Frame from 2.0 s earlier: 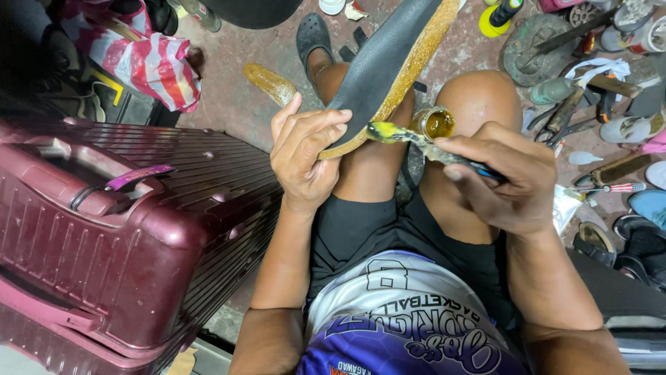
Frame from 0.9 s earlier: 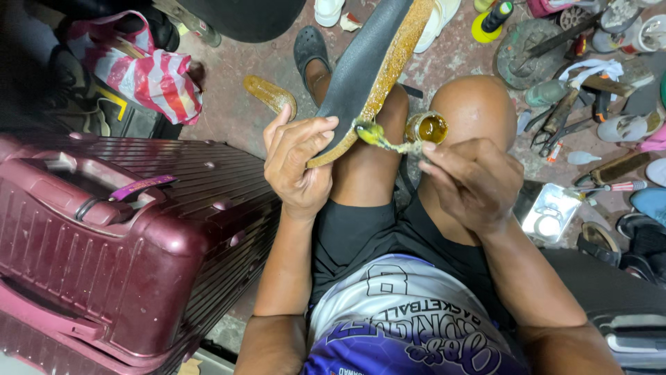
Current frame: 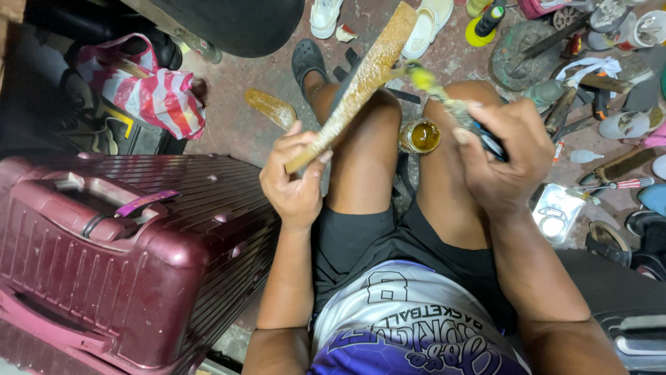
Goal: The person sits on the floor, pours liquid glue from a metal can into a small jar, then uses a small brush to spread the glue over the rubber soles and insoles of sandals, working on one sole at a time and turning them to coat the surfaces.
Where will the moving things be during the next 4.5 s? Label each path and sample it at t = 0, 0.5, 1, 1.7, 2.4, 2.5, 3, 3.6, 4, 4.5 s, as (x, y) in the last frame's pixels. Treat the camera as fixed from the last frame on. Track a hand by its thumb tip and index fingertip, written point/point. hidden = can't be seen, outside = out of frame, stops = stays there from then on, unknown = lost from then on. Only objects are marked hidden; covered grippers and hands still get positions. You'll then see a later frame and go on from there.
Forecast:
tan and black sandal insole: (354, 87) (362, 73) (357, 80) (356, 95) (346, 87) (351, 86) (327, 87) (348, 88) (365, 74) (386, 71)
small glue brush with blue handle: (458, 110) (381, 157) (401, 123) (382, 113) (379, 115) (373, 121) (458, 139) (481, 149) (558, 152) (436, 138)
left hand: (322, 151)/(306, 147) (327, 143)/(311, 124) (315, 140)/(306, 109) (284, 135)/(303, 138) (284, 129)/(299, 127) (285, 128)/(301, 124) (264, 132)/(283, 132) (285, 126)/(301, 124) (299, 111)/(314, 113) (310, 106)/(337, 83)
right hand: (456, 127)/(469, 107) (393, 163)/(393, 139) (411, 140)/(407, 118) (395, 139)/(390, 115) (383, 139)/(378, 116) (381, 137)/(377, 117) (466, 149)/(474, 144) (497, 152)/(485, 142) (601, 167)/(568, 150) (440, 155)/(437, 131)

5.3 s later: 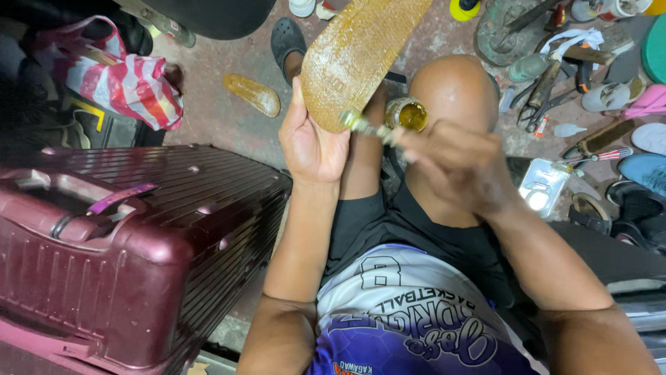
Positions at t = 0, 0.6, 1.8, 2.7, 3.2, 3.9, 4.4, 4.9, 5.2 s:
tan and black sandal insole: (360, 46) (339, 60) (346, 50) (336, 50) (322, 57) (318, 62) (352, 44) (363, 43) (354, 43)
small glue brush with blue handle: (400, 140) (434, 126) (383, 128) (359, 126) (436, 102) (445, 117) (418, 108) (381, 96) (385, 125)
left hand: (290, 87)/(318, 61) (280, 99)/(302, 73) (285, 92)/(308, 70) (288, 94)/(304, 94) (269, 98)/(290, 82) (266, 104)/(284, 76) (289, 91)/(303, 82) (304, 86)/(322, 87) (296, 89)/(312, 84)
right hand: (413, 152)/(404, 130) (436, 137)/(452, 139) (398, 137)/(381, 114) (371, 132)/(361, 109) (438, 116)/(430, 96) (463, 118)/(466, 117) (607, 126)/(604, 121) (392, 113)/(385, 86) (396, 135)/(385, 110)

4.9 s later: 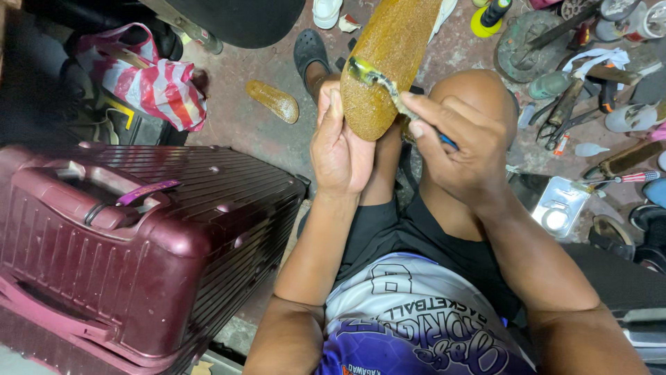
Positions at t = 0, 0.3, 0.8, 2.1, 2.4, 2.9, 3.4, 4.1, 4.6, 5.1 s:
tan and black sandal insole: (388, 54) (378, 54) (358, 53) (356, 115) (349, 159) (349, 153) (347, 154) (325, 155) (321, 151) (320, 150)
small glue brush with blue handle: (404, 105) (405, 134) (400, 147) (421, 148) (412, 151) (393, 153) (366, 189) (448, 126) (497, 146) (438, 135)
left hand: (328, 93)/(346, 95) (320, 96)/(336, 92) (308, 92)/(326, 88) (291, 145)/(314, 125) (287, 182)/(301, 175) (283, 177)/(297, 172) (280, 175)/(293, 177) (260, 174)/(281, 157) (256, 166)/(278, 150) (255, 161)/(276, 147)
right hand: (413, 123)/(408, 96) (416, 144)/(407, 119) (413, 157)/(397, 134) (422, 176)/(412, 155) (416, 177)/(404, 157) (398, 173)/(384, 152) (390, 189)/(374, 172) (454, 137)/(473, 144) (518, 150)/(503, 141) (455, 150)/(451, 127)

